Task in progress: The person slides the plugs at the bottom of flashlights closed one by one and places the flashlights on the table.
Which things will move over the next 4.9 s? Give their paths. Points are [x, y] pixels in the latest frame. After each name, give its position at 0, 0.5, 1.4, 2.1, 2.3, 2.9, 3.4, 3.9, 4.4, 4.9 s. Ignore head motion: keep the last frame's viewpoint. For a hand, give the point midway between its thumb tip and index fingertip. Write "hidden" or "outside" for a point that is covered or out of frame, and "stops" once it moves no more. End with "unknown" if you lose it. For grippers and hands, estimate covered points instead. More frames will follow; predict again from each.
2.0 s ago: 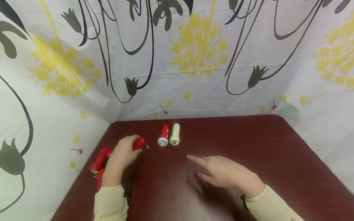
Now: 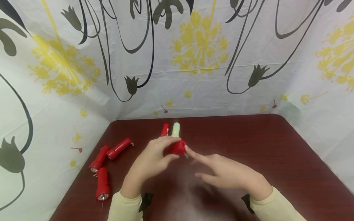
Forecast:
red flashlight: [175, 149] [175, 150] [178, 152] [177, 151] [176, 151] [181, 153] [181, 154] [180, 151] [177, 151] [175, 145]
left hand: [184, 149] [184, 149] [187, 152] [187, 150] [186, 151] [190, 151] [190, 152] [188, 150] [185, 148] [184, 140]
right hand: [194, 162] [193, 163] [192, 161] [193, 162] [192, 162] [193, 159] [194, 159] [197, 161] [202, 164] [207, 166]

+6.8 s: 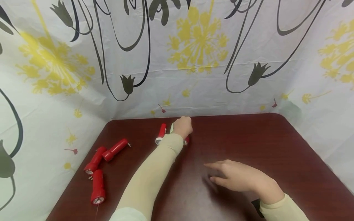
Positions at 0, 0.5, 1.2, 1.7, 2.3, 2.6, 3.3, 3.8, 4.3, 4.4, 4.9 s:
left hand: [193, 128] [190, 125] [187, 144] [181, 153] [178, 153] [175, 155] [174, 155] [170, 155] [163, 157] [162, 159] [166, 159]
right hand: [210, 172] [210, 170] [214, 161] [216, 155] [220, 154] [221, 153] [216, 156] unknown

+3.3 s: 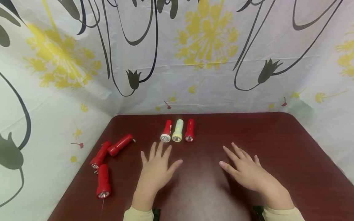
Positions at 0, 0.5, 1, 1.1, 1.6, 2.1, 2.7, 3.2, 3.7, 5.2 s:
red flashlight: [103, 180] [103, 180] [103, 180] [103, 180] [103, 180] [103, 180] [104, 174] [104, 169] [103, 163] [138, 157]
left hand: [179, 153] [176, 153] [169, 155] [168, 156] [171, 157] [158, 158] [115, 168] [113, 174] [108, 160] [146, 148]

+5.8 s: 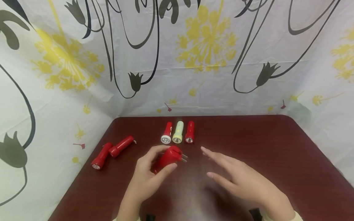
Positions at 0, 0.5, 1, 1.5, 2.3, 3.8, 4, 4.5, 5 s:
red flashlight: [168, 160] [176, 163] [177, 166] [178, 166] [184, 170] [179, 162] [183, 149] [202, 130] [204, 137]
left hand: [176, 157] [186, 161] [188, 164] [189, 164] [195, 169] [188, 144] [190, 133] [208, 119] [210, 128]
right hand: [207, 163] [201, 175] [199, 176] [200, 177] [200, 175] [215, 173] [217, 173] stops

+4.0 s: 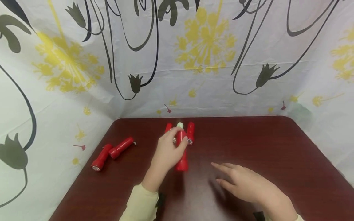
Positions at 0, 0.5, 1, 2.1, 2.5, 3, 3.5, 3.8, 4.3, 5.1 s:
red flashlight: [182, 150] [201, 131] [203, 138] [203, 134] stops
left hand: [189, 135] [208, 120] [209, 129] [204, 117] [195, 123] [183, 147] [179, 159] [177, 164] [174, 160] [172, 160]
right hand: [216, 174] [216, 176] [217, 176] [221, 169] [221, 169] [221, 168] [222, 168] [221, 169] stops

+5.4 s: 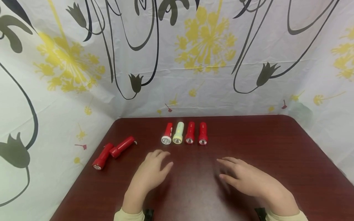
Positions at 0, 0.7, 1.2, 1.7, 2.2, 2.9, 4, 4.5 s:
red flashlight: [123, 147] [123, 147] [123, 147] [123, 147] [123, 147] [125, 145] [131, 139] [136, 136]
left hand: [174, 161] [181, 165] [185, 168] [184, 169] [179, 165] [134, 142] [133, 140] [139, 135]
right hand: [220, 170] [220, 171] [220, 171] [220, 171] [217, 170] [210, 176] stops

